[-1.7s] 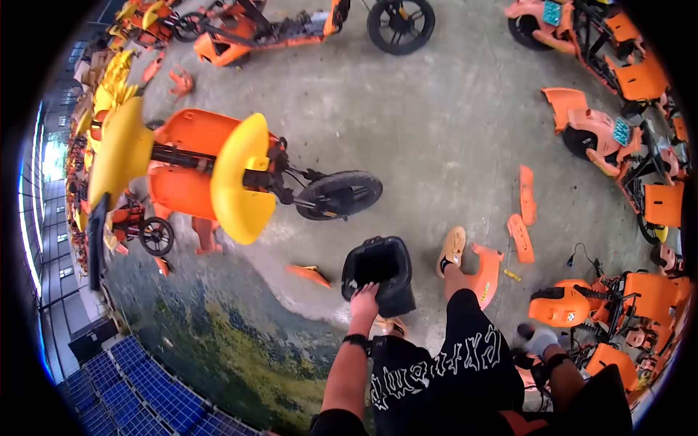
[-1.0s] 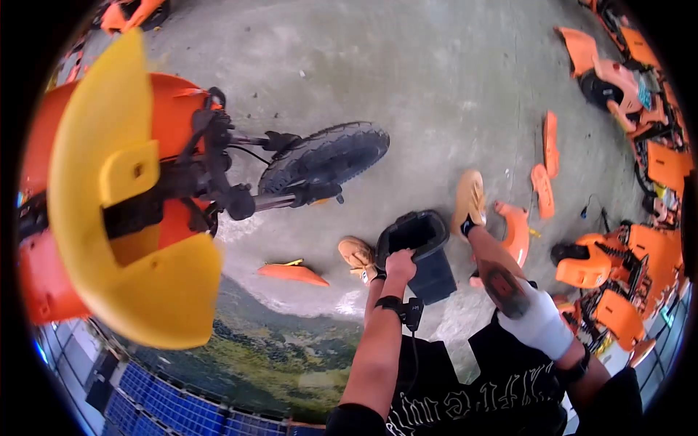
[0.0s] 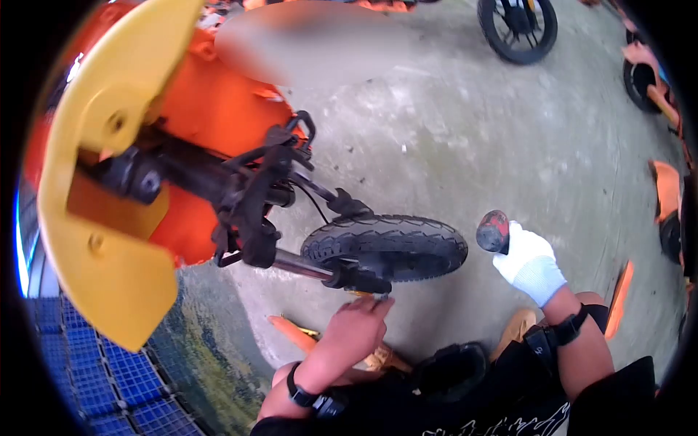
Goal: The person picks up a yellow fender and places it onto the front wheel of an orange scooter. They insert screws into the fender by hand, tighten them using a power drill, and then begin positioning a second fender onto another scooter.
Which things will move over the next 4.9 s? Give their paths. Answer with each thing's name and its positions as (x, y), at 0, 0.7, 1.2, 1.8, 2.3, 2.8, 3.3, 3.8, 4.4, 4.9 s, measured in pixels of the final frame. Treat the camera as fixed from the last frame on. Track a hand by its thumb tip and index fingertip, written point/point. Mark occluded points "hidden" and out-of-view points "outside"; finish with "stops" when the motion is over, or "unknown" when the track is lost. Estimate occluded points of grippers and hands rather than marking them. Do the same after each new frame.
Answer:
yellow front fender: (93, 174) (93, 174) (93, 209) hidden (475, 221) (393, 217) (355, 223) (383, 209) (378, 189) (374, 189)
red and black power drill: (494, 232) (524, 244) (521, 258) stops
left hand: (376, 324)/(389, 304) (263, 328)/(273, 298) (100, 324)/(82, 298) unknown
right hand: (502, 252)/(515, 232) (527, 244)/(537, 230) (559, 202)/(577, 164) (584, 397)/(616, 314) (652, 248)/(564, 173) (414, 263)/(383, 178) (355, 263)/(326, 198) (462, 193)/(475, 195) (468, 154)/(452, 160) (455, 141)/(441, 148)

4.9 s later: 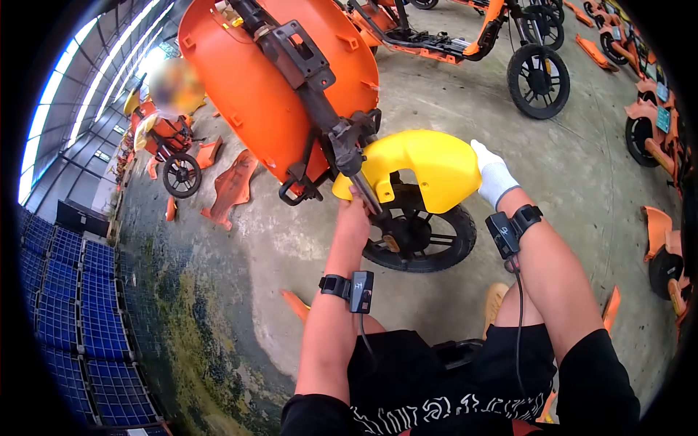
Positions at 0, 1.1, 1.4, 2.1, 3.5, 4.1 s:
yellow front fender: (417, 166) (395, 166) (400, 176) (407, 189) (416, 193) (412, 194)
left hand: (349, 182)/(357, 179) (337, 188)/(343, 197) (337, 192)/(346, 199) (340, 198)/(347, 201) (369, 181)/(373, 183) (370, 179)/(373, 181)
right hand: (474, 137)/(465, 145) (445, 135)/(436, 147) (445, 145)/(439, 156) (453, 163)/(450, 177) (433, 201)/(453, 174) (442, 215)/(455, 181)

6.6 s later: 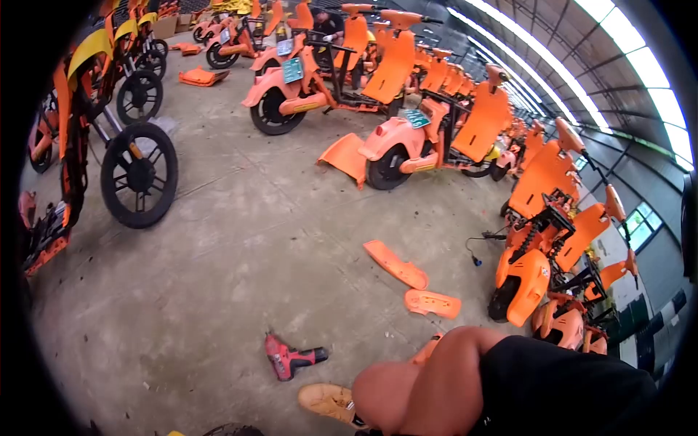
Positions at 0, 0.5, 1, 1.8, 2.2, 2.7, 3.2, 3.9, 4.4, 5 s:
yellow front fender: (174, 433) (174, 433) (174, 433) (174, 433) (174, 433) (174, 433) (174, 433) (174, 433) (174, 433) outside

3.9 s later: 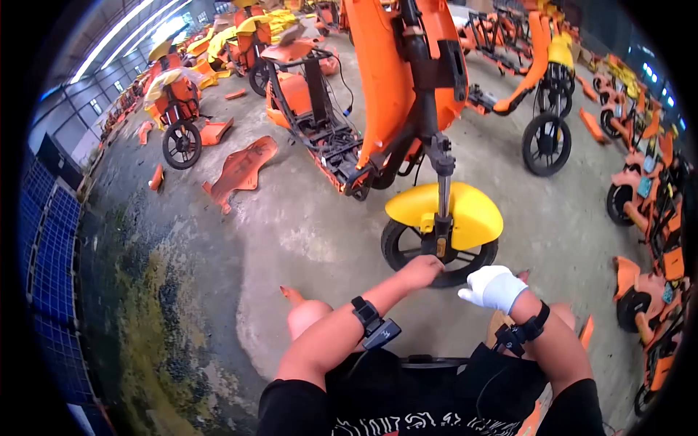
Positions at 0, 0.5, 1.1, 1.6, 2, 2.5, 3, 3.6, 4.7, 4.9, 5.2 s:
left hand: (439, 264)/(443, 268) (414, 224)/(417, 239) (421, 227)/(426, 229) (428, 232)/(424, 228) (428, 231)/(426, 228) (425, 228)/(421, 229) (427, 229)/(428, 234) (426, 228)/(431, 232) stops
right hand: (462, 291)/(477, 289) (477, 241)/(487, 230) (480, 227)/(477, 229) (478, 229)/(476, 231) (477, 230)/(476, 234) (477, 230)/(476, 234) (478, 230)/(475, 235) (476, 233)/(476, 236) stops

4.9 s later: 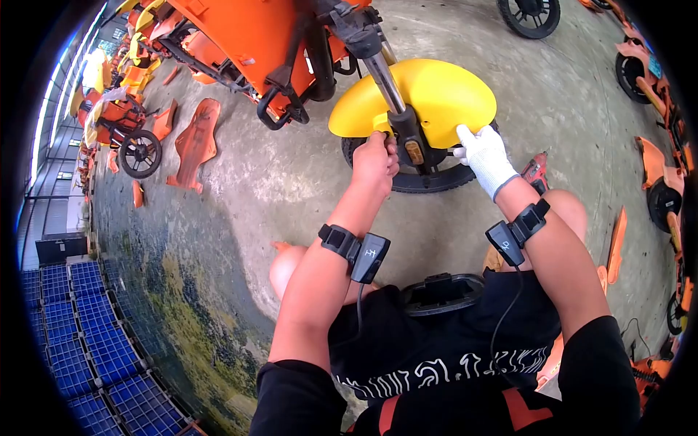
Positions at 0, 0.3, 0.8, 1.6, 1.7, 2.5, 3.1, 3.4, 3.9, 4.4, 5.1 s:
red and black power drill: (536, 170) (536, 170) (536, 170) (536, 170) (536, 170) (536, 170) (536, 170) (536, 170) (536, 170) (536, 168) (570, 162)
right hand: (457, 124)/(462, 128) (457, 124)/(461, 126) (458, 128)/(459, 126) (457, 127)/(459, 127) (457, 127)/(459, 127) (458, 128)/(459, 128) (457, 135)/(457, 141) (552, 119)/(533, 122) (540, 204)/(560, 182) (534, 188)/(549, 163) (531, 192)/(530, 145)

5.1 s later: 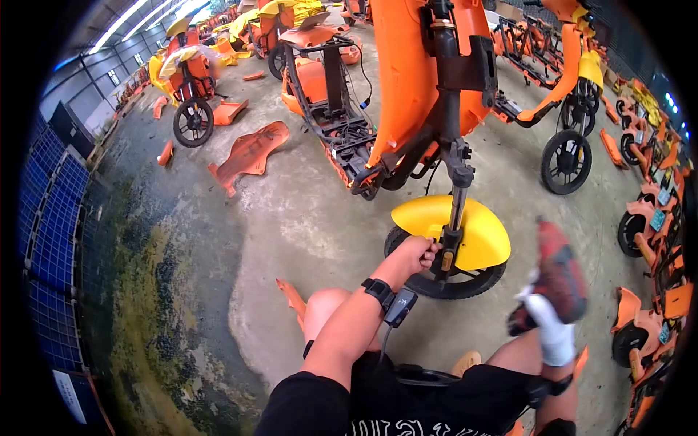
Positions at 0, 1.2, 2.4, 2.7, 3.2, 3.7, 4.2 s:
red and black power drill: (556, 278) (432, 279) (428, 277) (430, 277) (427, 279) stops
left hand: (430, 237)/(437, 242) (432, 240)/(438, 245) (424, 226)/(430, 240) (425, 229)/(433, 240) (435, 235)/(435, 251) (434, 249)/(436, 256) (423, 235)/(427, 244)
right hand: (529, 298)/(535, 274) (428, 292)/(442, 266) (423, 290)/(442, 266) (424, 292)/(445, 268) (422, 294)/(446, 272) (428, 294)/(448, 272) (432, 293)/(448, 271)

